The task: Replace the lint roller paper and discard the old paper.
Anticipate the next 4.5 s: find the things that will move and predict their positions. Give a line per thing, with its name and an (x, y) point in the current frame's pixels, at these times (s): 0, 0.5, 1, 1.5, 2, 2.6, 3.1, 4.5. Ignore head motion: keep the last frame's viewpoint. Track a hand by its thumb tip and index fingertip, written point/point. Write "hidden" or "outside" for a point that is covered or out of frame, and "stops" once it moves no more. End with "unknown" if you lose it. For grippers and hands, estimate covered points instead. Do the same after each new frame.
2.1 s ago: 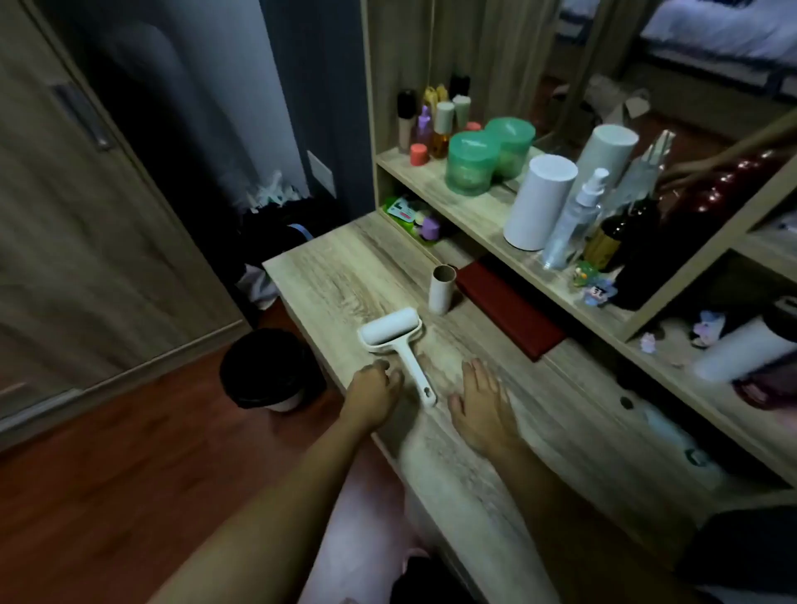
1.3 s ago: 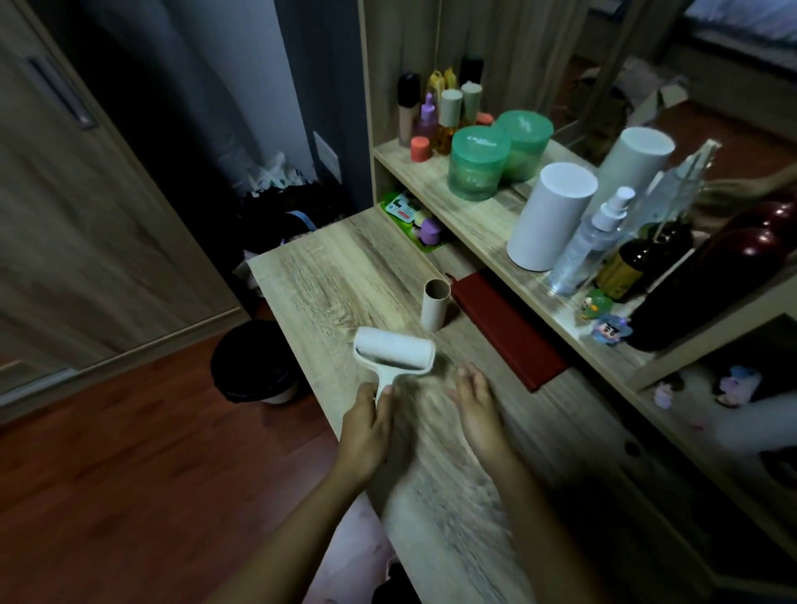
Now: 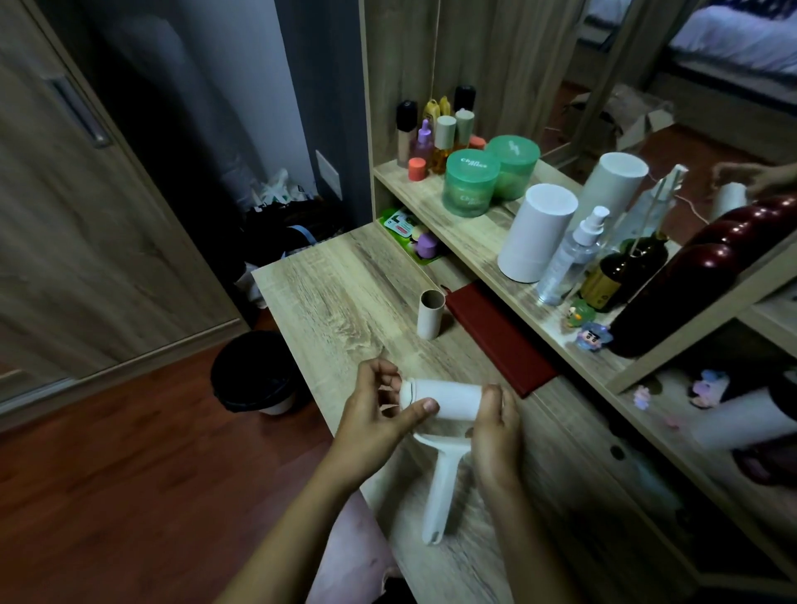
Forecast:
white lint roller handle: (447, 463) (458, 470) (464, 472) (465, 467) (465, 471) (465, 466) (459, 476) (455, 479)
old white lint paper roll: (447, 400) (454, 403) (457, 402) (455, 401) (443, 409) (425, 407) (397, 400) (389, 395)
white round end cap: hidden hidden hidden hidden hidden (462, 405) (429, 392) (439, 386)
left hand: (435, 405)/(403, 373) (450, 407)/(419, 389) (449, 403)/(423, 398) (439, 401)/(432, 371) (436, 407)/(421, 385) (406, 407)/(393, 396) (379, 402)/(358, 394) (371, 397)/(350, 378)
right hand: (488, 383)/(475, 384) (494, 390)/(479, 382) (494, 390)/(482, 384) (495, 383)/(482, 390) (476, 392)/(468, 397) (472, 406)/(458, 397) (466, 411)/(457, 407) (440, 388)/(440, 370)

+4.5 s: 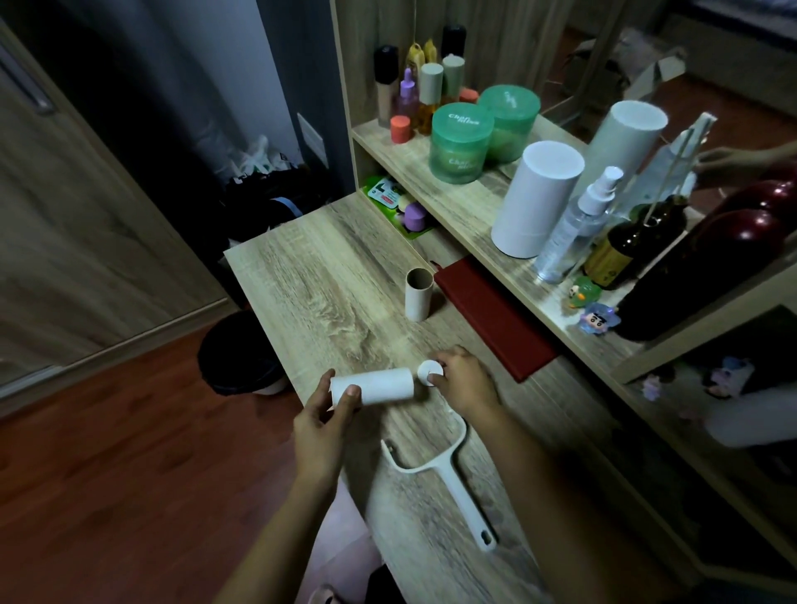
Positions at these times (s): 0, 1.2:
old white lint paper roll: (372, 387) (434, 349)
left hand: (353, 391)/(331, 369) (395, 410)/(386, 363)
right hand: (430, 375)/(430, 355) (462, 340)/(455, 341)

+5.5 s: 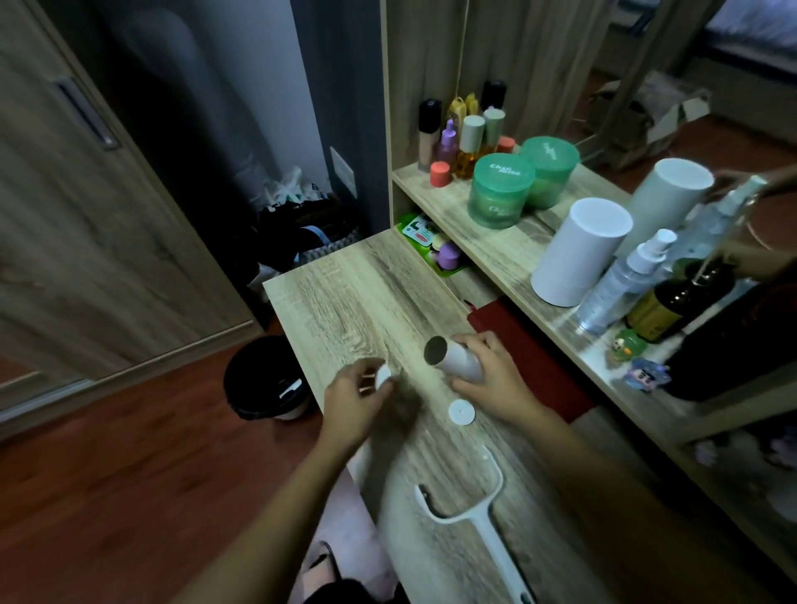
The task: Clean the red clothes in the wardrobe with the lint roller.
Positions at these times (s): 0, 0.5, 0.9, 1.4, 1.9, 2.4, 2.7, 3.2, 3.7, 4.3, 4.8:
white lint roller handle: (482, 521) (482, 521) (482, 521) (482, 521) (482, 521) (482, 521) (482, 521) (482, 521) (474, 489) (461, 420) (462, 421)
new white lint paper roll: (453, 359) (447, 363) (438, 358) (401, 360) (352, 352) (377, 361) (380, 348) (401, 358) (406, 374) (400, 393) (407, 400)
white round end cap: (461, 412) (461, 412) (461, 412) (461, 412) (432, 359) (415, 363) (417, 346) (422, 351) (426, 368) (410, 435) (418, 450)
white round end cap: (382, 376) (417, 368) (410, 363) (365, 359) (300, 360) (334, 369) (340, 359) hidden hidden (383, 366) (392, 375)
left hand: (396, 375)/(388, 361) (424, 368)/(416, 343) (417, 360)/(404, 335) (379, 357)/(361, 328) (310, 344)/(323, 343) (339, 352)/(355, 354) (344, 343)/(358, 342) (380, 355)/(391, 366) (386, 368)/(392, 383) (390, 359)/(396, 359) (399, 369)/(396, 365)
right hand: (452, 380)/(448, 344) (449, 381)/(438, 338) (431, 381)/(426, 331) (432, 402)/(439, 338) (427, 377)/(433, 348) (405, 381)/(411, 336) (405, 361)/(413, 318) (489, 412)/(503, 392) (487, 452)/(484, 478) (449, 361)/(471, 408) (450, 367)/(468, 410)

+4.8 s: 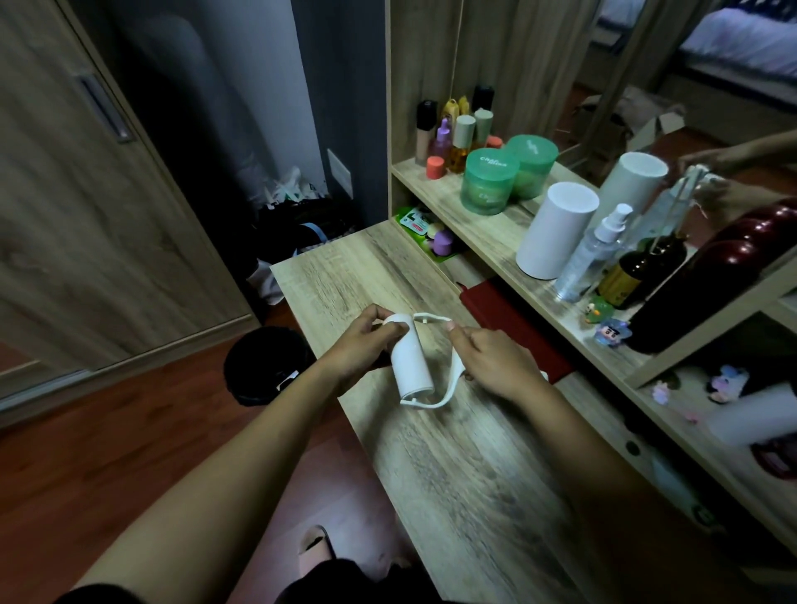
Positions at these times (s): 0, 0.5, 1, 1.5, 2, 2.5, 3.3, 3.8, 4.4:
white lint roller handle: (457, 364) (460, 368) (446, 365) (439, 352) (434, 368) (436, 349) (144, 232) (80, 147) (119, 78)
new white lint paper roll: (408, 356) (408, 360) (405, 344) (403, 331) (413, 334) (413, 312) (154, 202) (96, 128) (130, 72)
white round end cap: (418, 395) (413, 398) hidden hidden hidden (376, 334) (147, 197) (35, 131) (91, 71)
white round end cap: (398, 320) (403, 322) (403, 312) (405, 301) (420, 308) hidden hidden hidden hidden
wooden sliding wardrobe door: (81, 212) (81, 212) (81, 212) (81, 212) (81, 212) (81, 212) (81, 212) (81, 212) outside
left hand: (402, 326)/(399, 324) (411, 332)/(408, 324) (431, 353)/(408, 313) (423, 340)/(401, 305) (420, 349)/(414, 298) (354, 263)/(350, 220) (101, 215)/(124, 215) (4, 131)/(9, 116) (97, 125)/(91, 133)
right hand: (447, 320)/(462, 360) (454, 325)/(461, 361) (450, 319)/(451, 341) (440, 312)/(445, 355) (439, 336)/(433, 373) (444, 337)/(434, 379) (175, 223)/(177, 269) (95, 158)/(110, 165) (132, 100)/(135, 101)

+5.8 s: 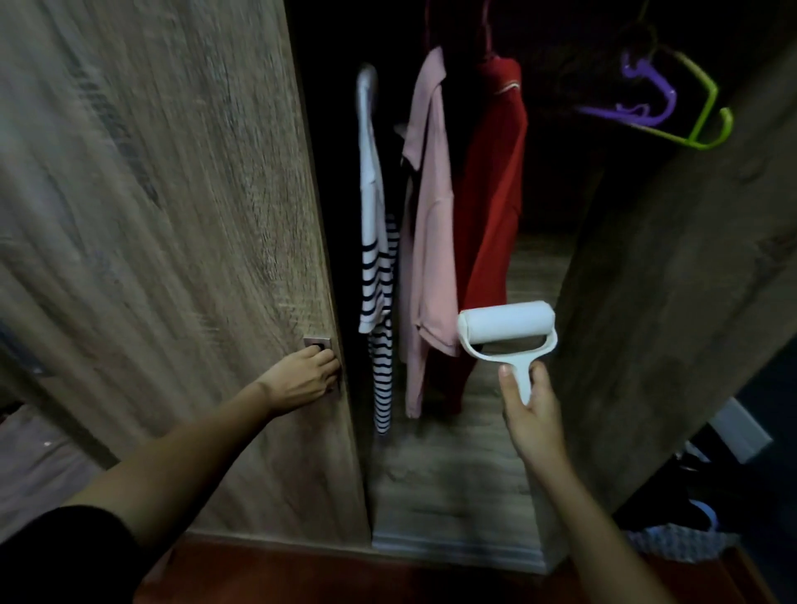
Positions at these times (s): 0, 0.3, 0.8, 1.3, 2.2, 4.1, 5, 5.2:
white lint roller handle: (519, 364) (501, 353) (600, 329) (596, 278) (364, 333) (394, 319) (471, 185) (440, 217)
new white lint paper roll: (508, 321) (489, 311) (595, 278) (592, 232) (335, 306) (380, 302) (461, 153) (419, 188)
white round end cap: (463, 326) (445, 317) (540, 277) (546, 230) (305, 319) hidden (439, 148) (406, 186)
wooden sliding wardrobe door: (168, 268) (133, 269) (101, 170) stops
red polo shirt on pink hanger: (488, 218) (488, 218) (488, 218) (437, 227) (406, 220) (395, 195) (396, 214) (397, 219)
left hand: (322, 382)/(312, 378) (292, 390)/(300, 377) (488, 245)/(470, 235) (365, 195)/(365, 210) (273, 181)/(272, 212) stops
right hand: (500, 368)/(500, 364) (483, 358)/(484, 350) (584, 328)/(581, 327) (578, 289)/(586, 281) (366, 310)/(364, 312) (394, 323)/(395, 326) (468, 193)/(465, 191) (436, 242)/(428, 242)

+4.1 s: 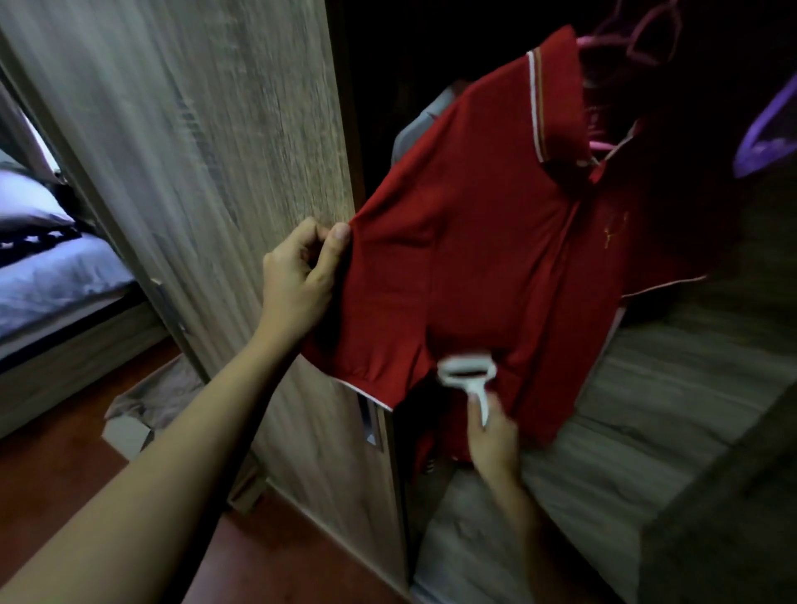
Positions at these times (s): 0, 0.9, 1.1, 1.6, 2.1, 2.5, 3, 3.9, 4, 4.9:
white lint roller handle: (477, 389) (627, 248) (569, 280) (668, 202) (510, 376) (567, 314) (618, 284) (598, 228) (541, 297) (444, 360)
new white lint paper roll: (466, 364) (622, 201) (548, 237) (646, 160) (488, 346) (550, 287) (595, 254) (576, 187) (516, 261) (411, 314)
white round end cap: hidden (589, 190) (531, 233) (502, 294) (480, 341) hidden hidden (567, 181) (506, 255) (390, 315)
red polo shirt on pink hanger: (492, 255) (487, 281) (488, 287) (493, 278) (499, 284) (496, 286) (494, 282) (486, 274) (485, 277) (505, 294)
right hand: (474, 395)/(476, 397) (617, 260)/(617, 254) (553, 314)/(546, 307) (677, 218)/(663, 221) (533, 380)/(519, 384) (567, 341)/(557, 349) (626, 293)/(616, 297) (596, 261)/(580, 255) (551, 311)/(539, 306) (445, 386)/(436, 364)

